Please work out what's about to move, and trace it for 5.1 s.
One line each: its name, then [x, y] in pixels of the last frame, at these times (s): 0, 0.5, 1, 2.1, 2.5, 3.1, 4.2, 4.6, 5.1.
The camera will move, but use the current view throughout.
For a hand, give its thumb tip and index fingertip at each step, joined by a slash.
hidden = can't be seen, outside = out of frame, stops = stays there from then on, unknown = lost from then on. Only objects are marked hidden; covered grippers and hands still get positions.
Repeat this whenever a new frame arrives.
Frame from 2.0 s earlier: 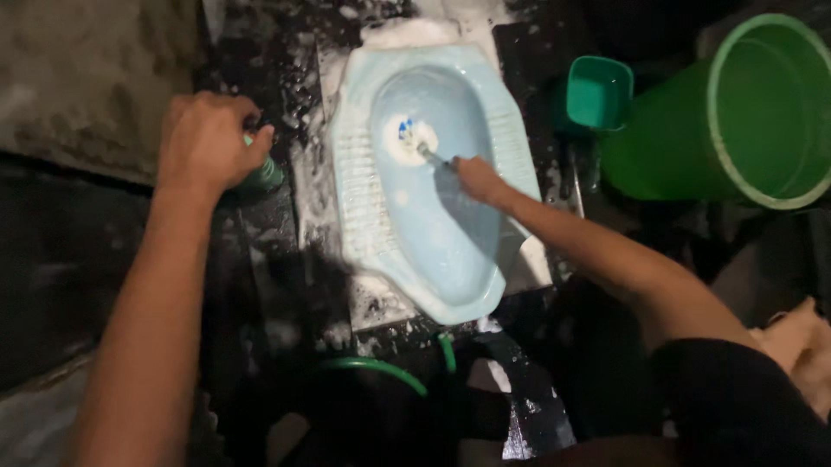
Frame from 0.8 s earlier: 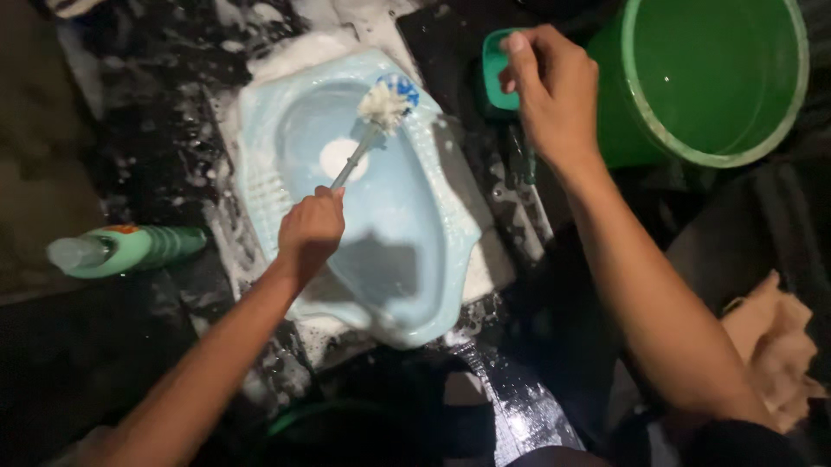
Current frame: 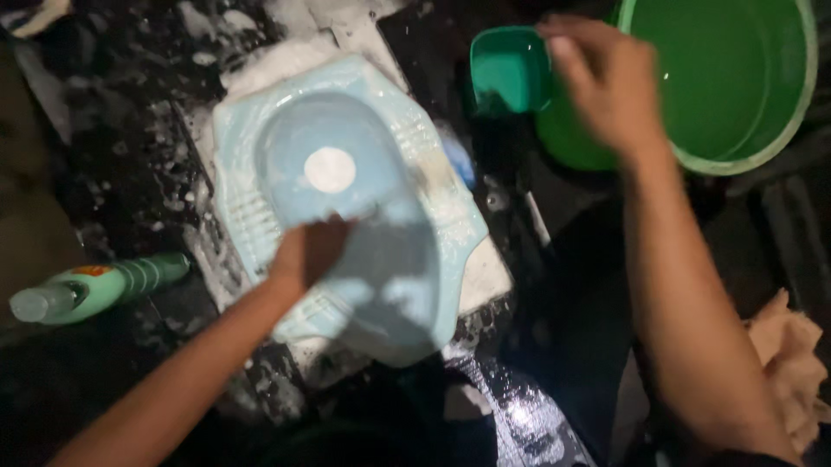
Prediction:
toilet brush with blue and white bristles: [377, 209] [358, 175] [364, 201] [284, 138] [300, 167] [269, 121] [402, 246] [386, 248] [372, 337]
left hand: [329, 205]/[315, 210] [347, 254]/[349, 241] [322, 219]/[318, 231] [271, 182]/[262, 198] [280, 196]/[262, 218] [281, 165]/[272, 184] [369, 256]/[370, 244] [359, 285]/[344, 274] [327, 338]/[308, 329]
right hand: [550, 51]/[545, 37] [472, 89]/[457, 51] [516, 48]/[485, 30] [539, 20]/[517, 2] [531, 48]/[493, 9] [480, 103]/[442, 70] [664, 15]/[463, 23] [649, 65]/[506, 47] unknown

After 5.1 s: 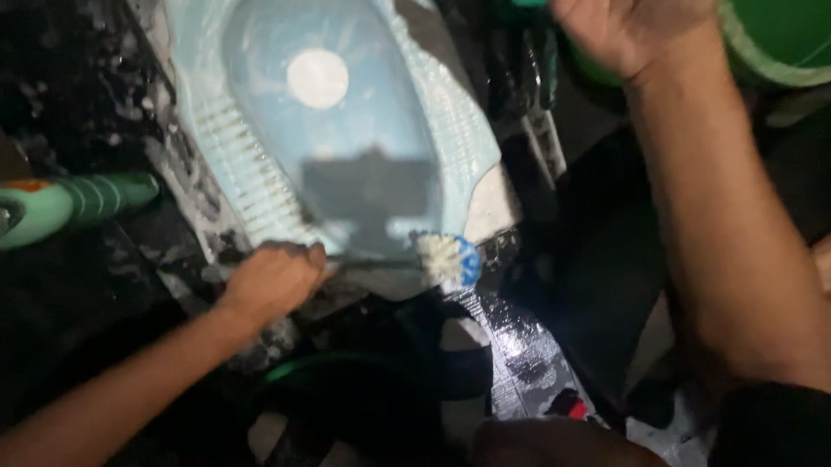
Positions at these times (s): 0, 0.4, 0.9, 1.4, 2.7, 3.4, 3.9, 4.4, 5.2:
toilet brush with blue and white bristles: [370, 262] [359, 223] [398, 167] [307, 11] [313, 54] [249, 63] [285, 25] [285, 18] [286, 10]
light green detergent bottle: [55, 208] [55, 208] [55, 208] [55, 208] [55, 208] [71, 182] [92, 183] [127, 176] [148, 183]
left hand: [323, 261]/[302, 251] [323, 246]/[294, 240] [351, 163]/[342, 167] [325, 59]/[299, 86] [68, 89]/[50, 87] [11, 169]/outside [130, 201]/[3, 181] [147, 192]/[121, 161] [165, 198]/[146, 164]

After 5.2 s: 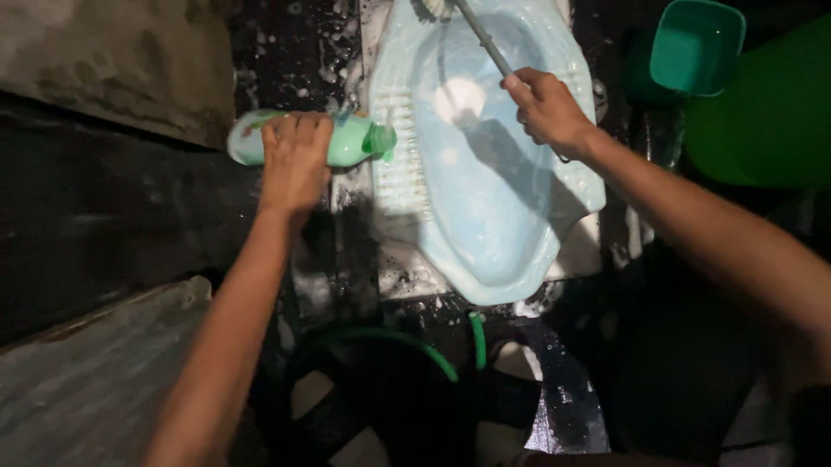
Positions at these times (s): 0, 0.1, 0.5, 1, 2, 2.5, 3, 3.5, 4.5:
toilet brush with blue and white bristles: [488, 45] [488, 44] [477, 175] [478, 127] [473, 155] [476, 174] [482, 111] [502, 68] [480, 187]
light green detergent bottle: [309, 139] [318, 137] [270, 130] [284, 130] [313, 151] stops
left hand: [319, 155]/[323, 122] [326, 154]/[316, 118] [298, 137]/[237, 105] [284, 112]/[269, 94] [286, 49]/[259, 27] [306, 67]/[269, 49] [316, 80]/[276, 66] [321, 92]/[294, 89] [316, 91]/[289, 82]
right hand: [511, 78]/[506, 91] [515, 83]/[515, 93] [526, 175]/[533, 163] [512, 148]/[522, 141] [503, 144]/[508, 135] [500, 154]/[504, 136] [516, 136]/[532, 138] [509, 116]/[519, 125] [511, 158]/[518, 145]

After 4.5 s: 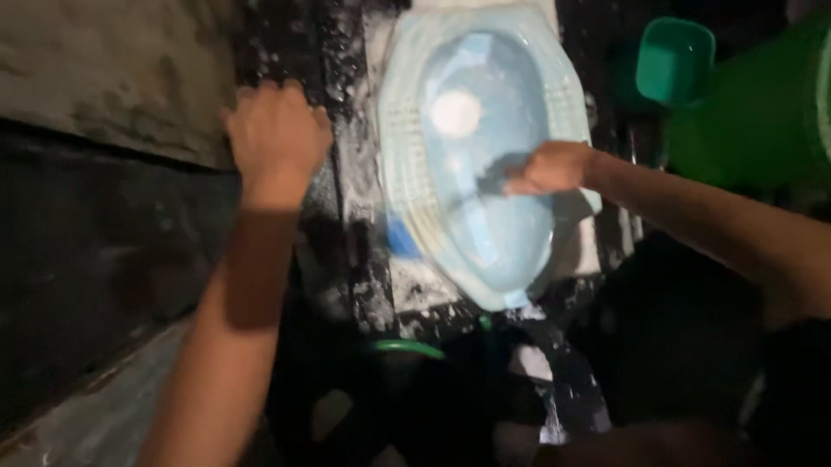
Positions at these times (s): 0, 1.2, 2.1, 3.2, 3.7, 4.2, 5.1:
toilet brush with blue and white bristles: [475, 198] [465, 104] [505, 108] [482, 167] [493, 211] [475, 193] [477, 195]
left hand: [321, 105]/[293, 95] [321, 109]/[294, 89] [325, 108]/[299, 86] [328, 110]/[299, 94] [321, 111]/[297, 98] [325, 110]/[297, 100] [359, 155]/[353, 103]
right hand: [506, 172]/[511, 158] [482, 138]/[488, 151] [518, 133]/[525, 155] [513, 206]/[532, 215] [520, 199]/[532, 191] [507, 181]/[516, 163] [503, 176]/[508, 160]

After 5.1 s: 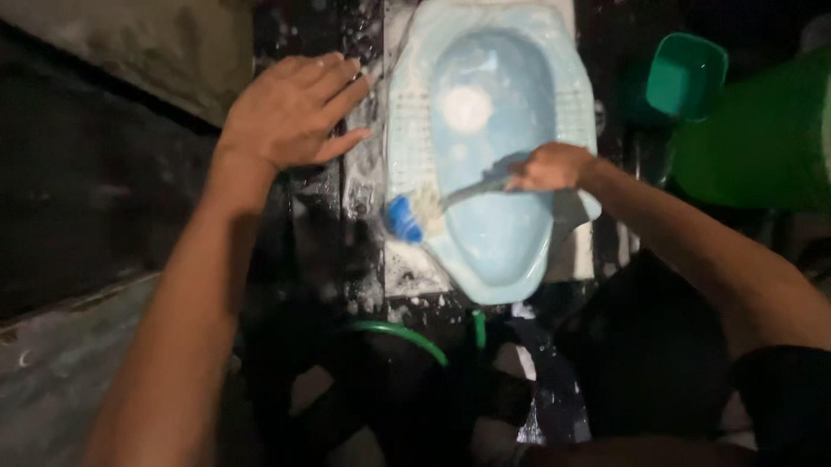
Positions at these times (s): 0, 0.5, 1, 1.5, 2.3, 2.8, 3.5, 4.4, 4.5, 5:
toilet brush with blue and white bristles: [478, 188] [485, 201] [490, 177] [487, 224] [483, 211] [468, 151] [457, 160] [482, 97] [452, 167] [475, 117]
left hand: [363, 131]/[361, 77] [361, 116]/[339, 93] [349, 112]/[332, 93] [340, 117]/[334, 94] unknown
right hand: [505, 170]/[511, 156] [526, 183]/[531, 174] [537, 199]/[546, 186] [514, 209]/[532, 193] [518, 195]/[532, 171] [499, 173]/[513, 165] [488, 154]/[507, 151] [496, 147]/[516, 150] [488, 164]/[505, 163] [499, 158]/[518, 158]

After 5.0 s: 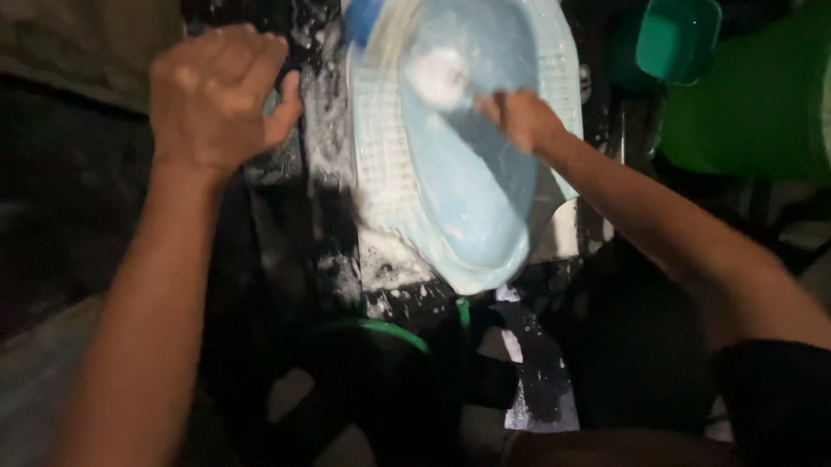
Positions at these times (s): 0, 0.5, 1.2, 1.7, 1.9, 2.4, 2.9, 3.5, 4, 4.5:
toilet brush with blue and white bristles: [448, 78] [454, 78] [424, 124] [396, 162] [460, 175] [460, 103] [461, 134] [485, 161] [494, 107] [464, 35]
left hand: [275, 77]/[274, 57] [273, 77]/[273, 58] [262, 72]/[244, 64] [407, 181]/[395, 184] [449, 175]/[428, 178] [450, 137]/[429, 140] [451, 159]/[433, 160] [472, 142]/[458, 137] [472, 102]/[453, 107] [464, 53]/[441, 67]
right hand: [476, 123]/[496, 121] [478, 132]/[499, 124] [470, 138]/[484, 152] [393, 229]/[385, 229] [529, 211]/[522, 211] [569, 198]/[581, 180] [548, 71]/[554, 16] outside outside outside/[759, 2]

